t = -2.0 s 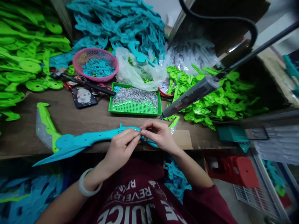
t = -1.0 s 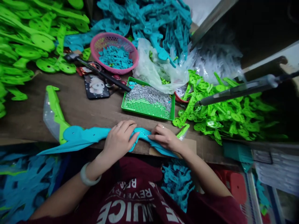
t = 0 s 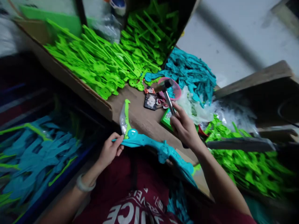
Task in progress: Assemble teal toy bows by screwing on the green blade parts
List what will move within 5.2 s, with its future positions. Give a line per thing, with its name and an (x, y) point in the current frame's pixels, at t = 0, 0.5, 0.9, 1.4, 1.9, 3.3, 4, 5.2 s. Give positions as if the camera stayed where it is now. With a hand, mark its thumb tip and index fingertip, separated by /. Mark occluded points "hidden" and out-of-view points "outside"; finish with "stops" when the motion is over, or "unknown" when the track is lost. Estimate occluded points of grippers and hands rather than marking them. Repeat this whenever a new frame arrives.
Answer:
teal toy bow with green blades: (163, 151) (167, 154) (150, 149) (165, 156) (190, 157) (190, 170) (177, 167) hidden
small black-handled hammer: (169, 103) (148, 149) (145, 134) (142, 110) (198, 139) (211, 194) (148, 123) (161, 125)
left hand: (124, 135)/(122, 143) (125, 142)/(122, 149) (128, 144)/(124, 151) (128, 144)/(123, 151) (160, 167)/(157, 159) (184, 181)/(196, 177) (182, 172)/(191, 171) outside
right hand: (173, 117)/(172, 102) (155, 165)/(147, 150) (150, 147)/(143, 134) (146, 118)/(142, 107) (212, 157)/(211, 145) (227, 205)/(227, 194) (183, 139)/(180, 134) (181, 207)/(175, 198)

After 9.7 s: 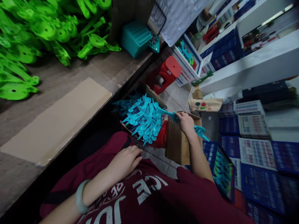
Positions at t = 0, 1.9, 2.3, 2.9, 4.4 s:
teal bow body with string: (178, 118) (183, 115) (192, 107) (199, 93) (156, 122)
left hand: (140, 157)/(143, 154) (138, 158)/(139, 153) (135, 153)/(137, 148) (134, 154)/(135, 150) (156, 122)/(156, 122)
right hand: (179, 119)/(176, 114) (181, 108)/(180, 109) (190, 102)/(190, 102) (207, 89)/(204, 89) (179, 118)/(175, 122)

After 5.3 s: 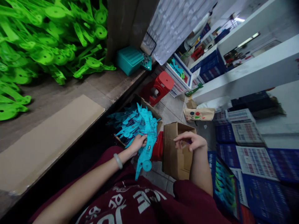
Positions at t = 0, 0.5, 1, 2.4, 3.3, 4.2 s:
teal bow body with string: (149, 134) (157, 135) (151, 132) (149, 135) (147, 127) (139, 129)
left hand: (150, 136)/(150, 136) (157, 141)/(158, 137) (152, 135)/(150, 132) (150, 139)/(149, 138) (145, 134)/(144, 133) (139, 131)/(138, 130)
right hand: (196, 144)/(181, 134) (157, 130)/(159, 129) (159, 127)/(158, 129) (151, 133)/(153, 133) (152, 122)/(152, 124) (154, 118)/(151, 119)

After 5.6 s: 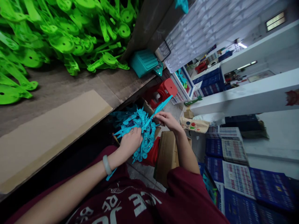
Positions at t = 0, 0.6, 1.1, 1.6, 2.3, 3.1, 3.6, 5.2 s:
teal bow body with string: (142, 131) (142, 129) (141, 128) (144, 132) (160, 140) outside (10, 150) hidden
right hand: (156, 117)/(153, 119) (151, 121)/(150, 123) (145, 125)/(145, 126) (150, 129)/(149, 127) (169, 128)/(166, 124) unknown

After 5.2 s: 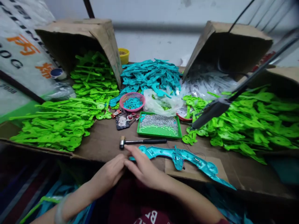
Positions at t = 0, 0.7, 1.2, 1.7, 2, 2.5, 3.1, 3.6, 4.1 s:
green plastic blade arm with round end: hidden hidden (126, 133) (146, 140) (151, 143) (153, 142) (149, 141) (159, 154) (161, 152)
left hand: (124, 163)/(132, 161) (93, 101)/(92, 99) (128, 125)/(131, 128) (147, 149)/(150, 145) (150, 155)/(155, 148) (151, 151)/(154, 147) (150, 144)/(151, 148) (161, 153)/(164, 151) (162, 153)/(161, 160)

